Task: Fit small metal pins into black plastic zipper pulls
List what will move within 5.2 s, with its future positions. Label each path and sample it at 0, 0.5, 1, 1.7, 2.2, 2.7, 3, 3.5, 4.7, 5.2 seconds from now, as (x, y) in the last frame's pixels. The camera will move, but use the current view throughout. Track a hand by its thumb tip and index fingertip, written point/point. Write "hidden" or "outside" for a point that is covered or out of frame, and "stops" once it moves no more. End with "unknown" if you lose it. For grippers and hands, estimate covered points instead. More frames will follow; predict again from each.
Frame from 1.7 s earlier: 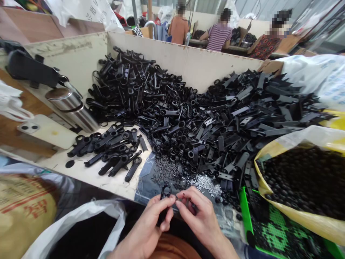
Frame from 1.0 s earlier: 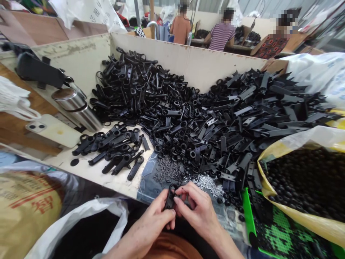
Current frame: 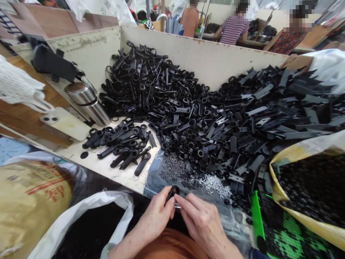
black plastic zipper pull: (172, 194) (171, 193) (171, 193) (170, 193) (169, 193) (171, 196) (155, 185) (174, 186) (169, 168) (170, 171)
thin metal pin tool: (177, 206) (178, 198) (176, 199) (173, 195) hidden hidden hidden (220, 154) hidden hidden
left hand: (178, 196)/(178, 200) (174, 193)/(175, 193) (175, 193)/(177, 195) (176, 194)/(175, 192) (174, 194)/(176, 189) (176, 203)/(178, 193) (162, 188)/(161, 184) (176, 181)/(180, 173) (175, 165)/(176, 152) (117, 146)/(130, 139)
right hand: (183, 204)/(174, 199) (189, 206)/(177, 194) (187, 207)/(176, 198) (183, 209)/(177, 195) (182, 203)/(177, 201) (177, 207)/(175, 212) (194, 222)/(187, 216) (220, 159)/(216, 156) unknown

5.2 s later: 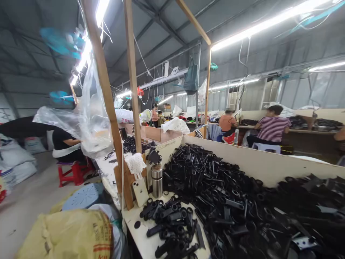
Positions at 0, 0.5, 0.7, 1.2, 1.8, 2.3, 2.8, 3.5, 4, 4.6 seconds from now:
black plastic zipper pull: outside outside outside outside outside outside (177, 228) (181, 213) hidden hidden
thin metal pin tool: hidden hidden hidden hidden hidden hidden (220, 247) (200, 216) hidden hidden
left hand: (187, 224)/(194, 219) outside outside outside outside outside (181, 233)/(180, 225) (184, 215)/(185, 213) (203, 214)/(201, 219) (244, 245)/(249, 249)

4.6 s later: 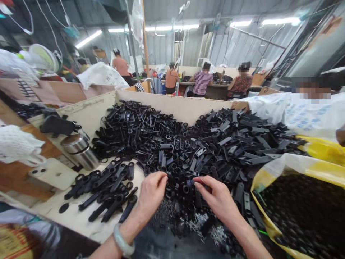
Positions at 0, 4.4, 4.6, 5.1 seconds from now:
black plastic zipper pull: hidden (145, 173) (137, 183) (156, 249)
left hand: (165, 176)/(169, 176) (149, 169)/(149, 166) (142, 178)/(144, 177) (161, 226)/(172, 232)
right hand: (196, 181)/(192, 181) (167, 160)/(163, 149) (169, 157)/(169, 149) (187, 199)/(182, 196)

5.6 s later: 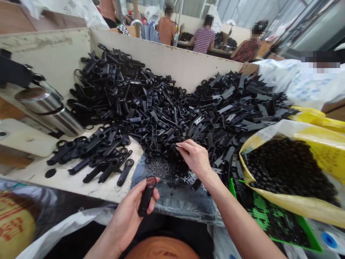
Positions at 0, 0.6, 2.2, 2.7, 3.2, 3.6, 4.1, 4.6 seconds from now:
black plastic zipper pull: (147, 197) (165, 209) hidden hidden (163, 210) (156, 212) (154, 211) (154, 216)
left hand: (150, 180)/(158, 179) (173, 196)/(174, 192) unknown
right hand: (179, 147)/(176, 145) (180, 191)/(175, 192) unknown

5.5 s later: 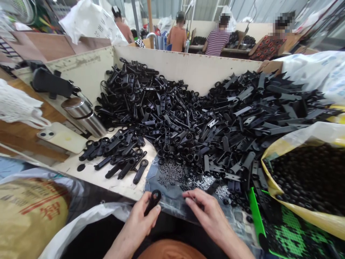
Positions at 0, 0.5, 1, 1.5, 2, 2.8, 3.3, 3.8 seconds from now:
black plastic zipper pull: (153, 201) (166, 187) (163, 187) (161, 185) (166, 187) (176, 191) (177, 196) (178, 196)
thin metal pin tool: hidden (178, 181) (180, 182) (181, 184) (183, 186) (191, 191) (186, 196) (185, 198)
left hand: (164, 204)/(162, 200) (163, 190)/(167, 189) (169, 186)/(170, 190) (175, 181)/(170, 190) (180, 184)/(172, 192) (187, 188)/(178, 197) (183, 204)/(180, 195) (179, 207)/(181, 200)
right hand: (186, 199)/(181, 199) (178, 182)/(176, 186) (181, 183)/(178, 188) (178, 185)/(174, 189) (182, 185)/(177, 189) (190, 193)/(186, 190) (186, 196)/(182, 195) (184, 197)/(182, 204)

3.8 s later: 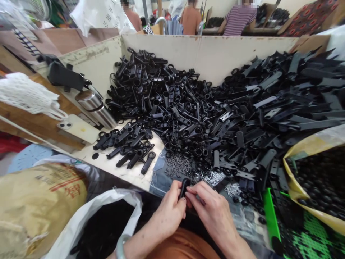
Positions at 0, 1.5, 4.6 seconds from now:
black plastic zipper pull: (183, 189) (176, 188) (173, 179)
left hand: (183, 200)/(186, 193) (182, 186)/(180, 191) (170, 181)/(171, 166)
right hand: (189, 190)/(187, 197) (192, 197)/(181, 190) (190, 190)/(187, 187)

